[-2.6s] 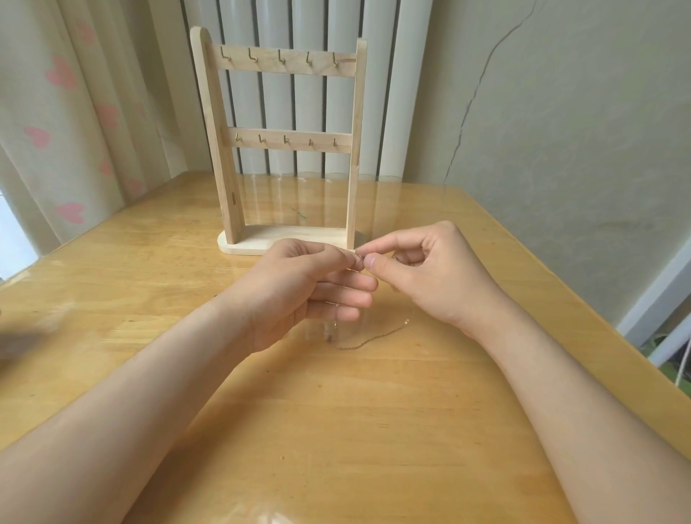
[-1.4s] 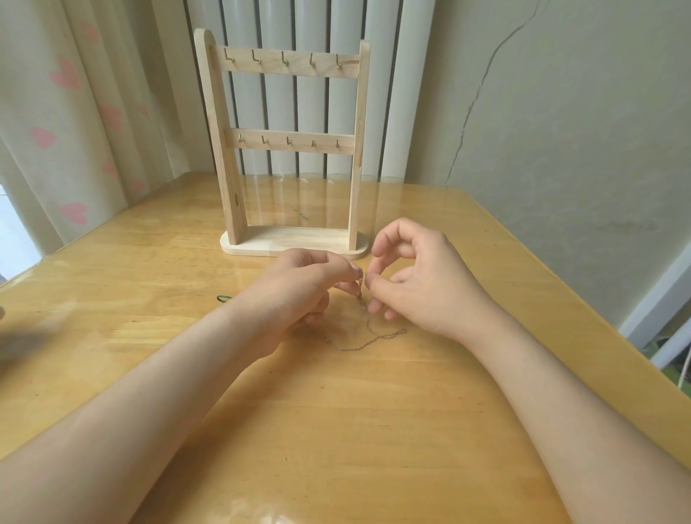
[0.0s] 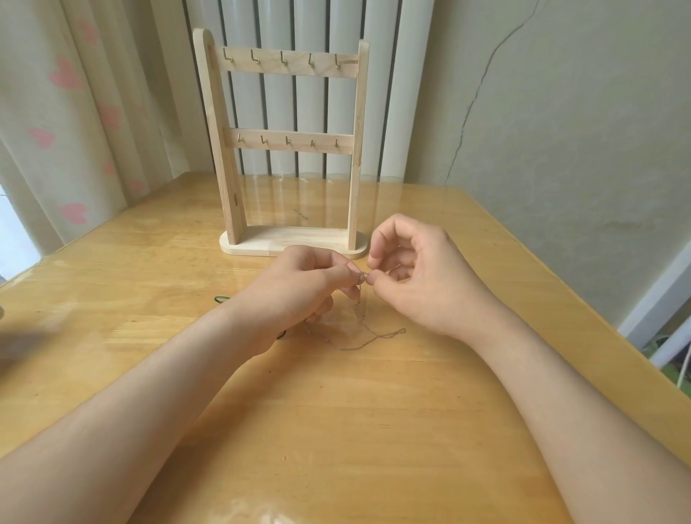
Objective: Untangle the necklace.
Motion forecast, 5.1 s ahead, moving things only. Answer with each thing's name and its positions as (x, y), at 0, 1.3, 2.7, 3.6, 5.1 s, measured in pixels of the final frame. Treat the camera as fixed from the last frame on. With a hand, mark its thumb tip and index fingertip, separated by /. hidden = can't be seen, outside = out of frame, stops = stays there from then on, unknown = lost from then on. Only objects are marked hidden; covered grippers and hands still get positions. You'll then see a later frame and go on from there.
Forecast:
right hand: (374, 274)/(374, 258) (359, 279)/(376, 252) (366, 287)/(380, 253) (372, 275)/(366, 264) (358, 281)/(378, 244)

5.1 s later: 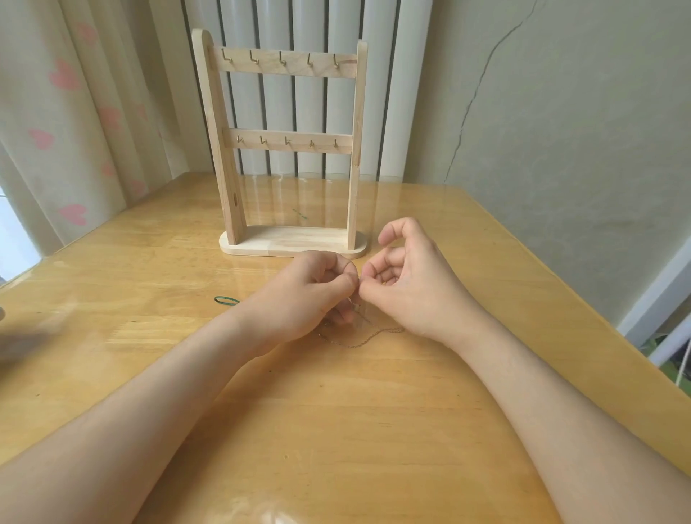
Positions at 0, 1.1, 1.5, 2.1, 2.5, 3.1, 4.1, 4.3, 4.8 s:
left hand: (352, 280)/(353, 294) (360, 280)/(363, 282) (359, 289)/(356, 291) (355, 298)/(356, 292) (361, 291)/(352, 290) (358, 268)/(357, 276) (363, 288)/(361, 292) (364, 286)/(362, 289) (357, 266)/(355, 283)
right hand: (357, 280)/(378, 243) (365, 277)/(377, 248) (366, 289)/(371, 258) (364, 295)/(370, 259) (367, 294)/(369, 261) (368, 279)/(379, 249) (366, 288)/(374, 257) (367, 289)/(374, 260) (361, 282)/(374, 254)

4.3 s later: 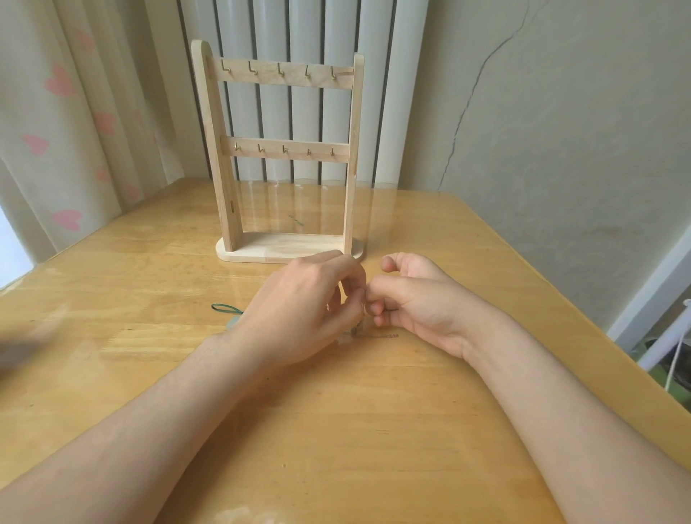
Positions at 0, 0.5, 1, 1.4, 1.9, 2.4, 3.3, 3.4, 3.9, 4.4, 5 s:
thin chain necklace with pendant: (362, 318) (355, 312) (362, 314) (360, 311) (361, 323) (357, 328) (365, 319) (365, 321) (351, 303) (338, 302) (352, 242)
left hand: (361, 293)/(360, 296) (355, 273)/(352, 291) (362, 291)/(367, 289) (361, 280)/(359, 286) (363, 294)/(363, 298) (363, 292)/(360, 298) (365, 296)/(367, 298) (364, 293)/(365, 297) (341, 258)/(344, 269) (308, 246)/(313, 250) (303, 236)/(306, 243)
right hand: (364, 297)/(371, 268) (358, 290)/(371, 262) (367, 287)/(389, 262) (369, 290)/(388, 263) (365, 293)/(375, 266) (365, 295)/(372, 265) (370, 285)/(389, 270) (371, 284)/(390, 271) (365, 293)/(380, 269) (371, 289)/(381, 268) (401, 235)/(394, 245)

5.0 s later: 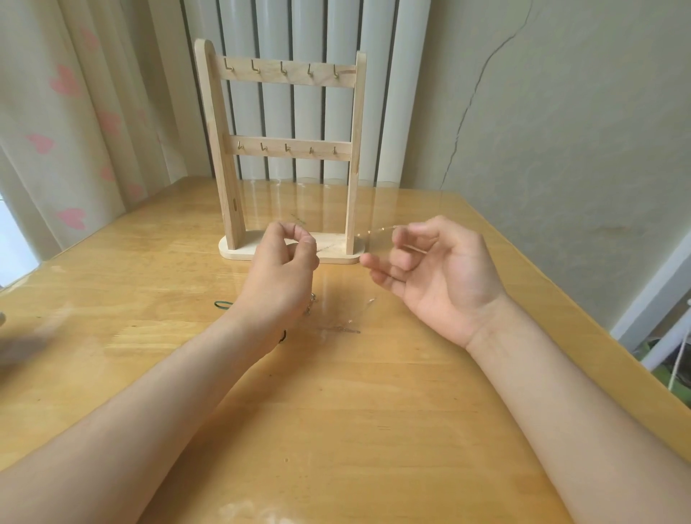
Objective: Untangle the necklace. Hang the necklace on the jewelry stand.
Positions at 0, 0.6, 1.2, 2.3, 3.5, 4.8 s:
thin chain necklace with pendant: (354, 240) (358, 240) (381, 277) (344, 262) (331, 209) (321, 165)
left hand: (306, 234)/(309, 241) (287, 256)/(318, 242) (342, 305)/(371, 288) (328, 243)/(330, 254) (296, 125)/(303, 132) (298, 97)/(303, 103)
right hand: (403, 233)/(395, 242) (419, 244)/(402, 218) (402, 236)/(391, 233) (379, 256)/(371, 248) (382, 139)/(376, 152) (345, 83)/(343, 100)

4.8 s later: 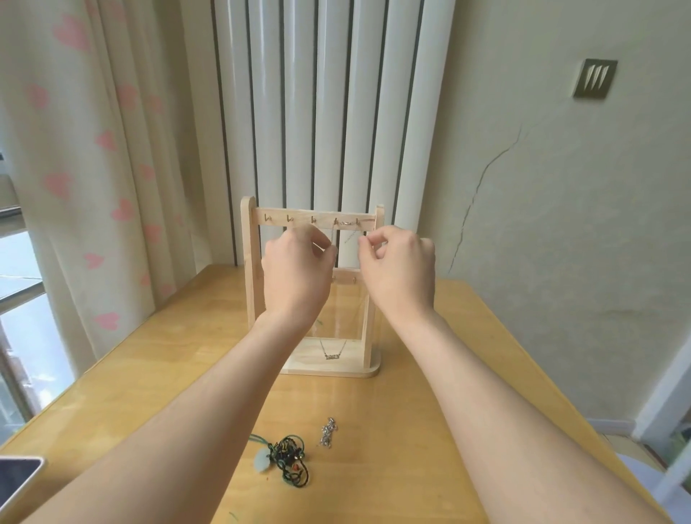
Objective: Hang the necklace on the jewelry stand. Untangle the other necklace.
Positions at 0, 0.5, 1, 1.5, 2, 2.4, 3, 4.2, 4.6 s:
chunky silver chain necklace: (328, 432) (328, 432) (328, 432) (328, 432) (341, 410) (351, 392) (344, 385) (349, 387) (349, 390)
left hand: (325, 243)/(329, 248) (334, 249)/(335, 251) (322, 286)/(328, 291) (313, 396)/(329, 397) (317, 402)/(336, 403) (342, 387)/(344, 383) (341, 379)/(340, 383) (339, 380)/(341, 394) (340, 379)/(340, 391)
right hand: (366, 233)/(364, 244) (363, 242)/(361, 252) (360, 279)/(355, 293) (339, 390)/(341, 414) (338, 417)/(338, 427) (356, 382)/(350, 387) (348, 385)/(344, 390) (361, 376)/(353, 389) (353, 388)/(351, 385)

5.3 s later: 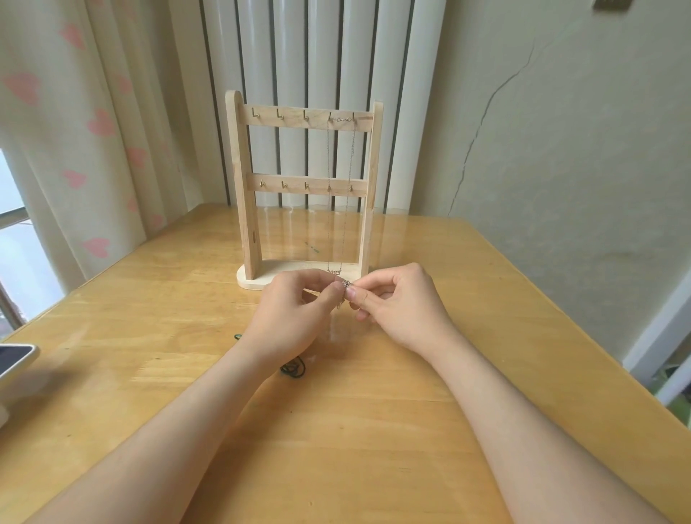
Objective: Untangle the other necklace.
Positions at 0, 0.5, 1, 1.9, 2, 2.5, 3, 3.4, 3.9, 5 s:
left hand: (339, 283)/(346, 291) (335, 281)/(337, 295) (338, 284)/(338, 295) (342, 300)/(339, 308) (337, 299)/(334, 308) (341, 291)/(340, 300) (334, 293)/(337, 300) (339, 282)/(341, 292) (323, 278)/(330, 282) (335, 282)/(338, 291)

